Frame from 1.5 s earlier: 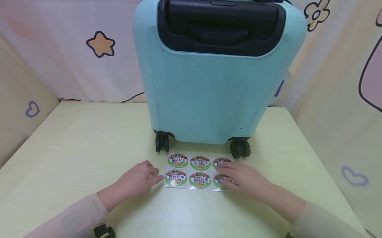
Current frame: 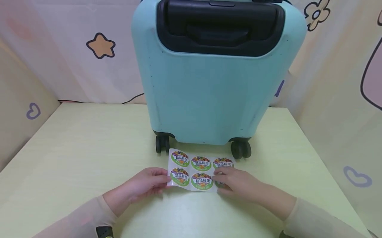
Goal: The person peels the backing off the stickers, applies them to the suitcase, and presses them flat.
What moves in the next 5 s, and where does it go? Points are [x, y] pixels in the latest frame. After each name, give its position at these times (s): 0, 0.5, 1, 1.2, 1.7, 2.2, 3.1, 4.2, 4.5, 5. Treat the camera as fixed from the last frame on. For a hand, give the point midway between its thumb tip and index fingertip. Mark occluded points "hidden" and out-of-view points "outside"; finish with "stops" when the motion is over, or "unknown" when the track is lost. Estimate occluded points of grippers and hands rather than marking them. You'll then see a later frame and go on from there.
white sticker backing sheet: [202, 173] [203, 164] [208, 164] [209, 164] [207, 165] [196, 173] [203, 178] stops
oval fruit sticker: [180, 177] [188, 171] [190, 169] [190, 171] [191, 172] [194, 171] [202, 167] [203, 149] [196, 147] [193, 149]
oval fruit sticker: [180, 159] [182, 153] [185, 154] [183, 158] [181, 159] [181, 161] [180, 164] [178, 167] stops
oval fruit sticker: [202, 181] [207, 175] hidden hidden hidden [205, 184] [202, 187] stops
left hand: [175, 173] [184, 173] [188, 170] [191, 171] [191, 173] [184, 174] [171, 179] [197, 156] [189, 152] [184, 151]
right hand: [215, 180] [194, 172] [190, 171] [190, 172] [192, 174] [200, 169] [214, 161] [198, 159] [208, 140] [208, 144]

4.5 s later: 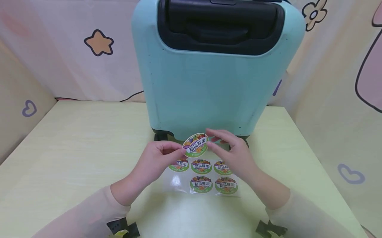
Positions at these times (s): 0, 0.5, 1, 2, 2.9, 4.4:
oval fruit sticker: [195, 145] [192, 147] [190, 137] [170, 79] [165, 71] [165, 70]
left hand: [188, 150] [184, 149] [171, 131] [144, 66] [150, 65] [149, 65]
right hand: [208, 138] [207, 142] [205, 134] [188, 81] [181, 74] [162, 94]

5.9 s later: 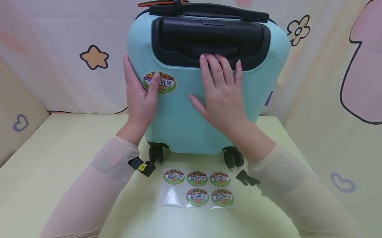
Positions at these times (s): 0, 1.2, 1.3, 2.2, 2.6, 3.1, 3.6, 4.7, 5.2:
oval fruit sticker: [174, 177] [174, 177] [174, 177] [174, 177] [174, 177] [176, 175] [181, 173] [184, 175] [187, 169]
oval fruit sticker: [197, 197] [197, 197] [197, 197] [197, 197] [197, 197] [197, 197] [202, 199] [206, 195] [204, 194]
left hand: [151, 66] [147, 70] [152, 75] [143, 112] [159, 163] [166, 170] [175, 174] [185, 172] [175, 172]

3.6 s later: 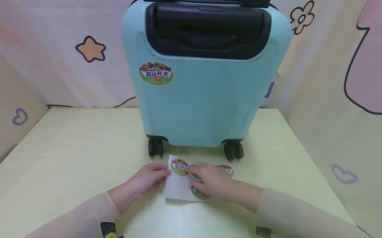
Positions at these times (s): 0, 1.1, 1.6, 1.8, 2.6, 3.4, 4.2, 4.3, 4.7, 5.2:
oval fruit sticker: [180, 167] [183, 169] [185, 162] [186, 161] [190, 157] [185, 150] [192, 137] [193, 132] [199, 93] [195, 80]
left hand: [175, 167] [184, 166] [175, 166] [172, 167] [163, 169] [187, 150] [184, 140] [183, 133] [170, 80] [184, 58]
right hand: [190, 174] [185, 167] [192, 161] [194, 158] [201, 154] [194, 150] [205, 133] [206, 129] [214, 94] [210, 80]

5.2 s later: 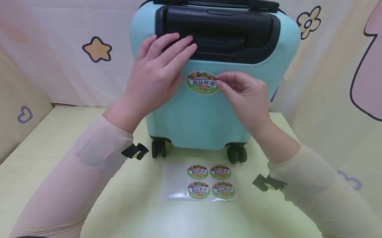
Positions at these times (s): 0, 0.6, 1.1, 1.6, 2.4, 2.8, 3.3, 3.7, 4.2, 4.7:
left hand: [192, 61] [198, 73] [197, 61] [198, 63] [197, 61] [200, 61] [200, 62] [199, 62] [199, 60] [198, 68]
right hand: [216, 83] [215, 83] [215, 84] [208, 89] [205, 104] [195, 107] [204, 100] [182, 103] [198, 94] [214, 113]

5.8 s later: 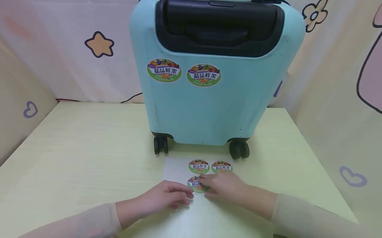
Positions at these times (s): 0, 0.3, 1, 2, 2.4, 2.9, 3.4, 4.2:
white sticker backing sheet: [198, 175] [199, 172] [194, 166] [197, 168] [199, 171] stops
oval fruit sticker: [198, 184] [199, 180] [198, 174] [207, 165] [214, 158] [200, 164] [207, 151] [246, 94]
left hand: [193, 189] [196, 192] [196, 176] [196, 179] [199, 186] [200, 159] [199, 151] [214, 83]
right hand: [204, 182] [204, 180] [199, 177] [213, 160] [220, 151] [204, 164] [218, 148] [258, 98]

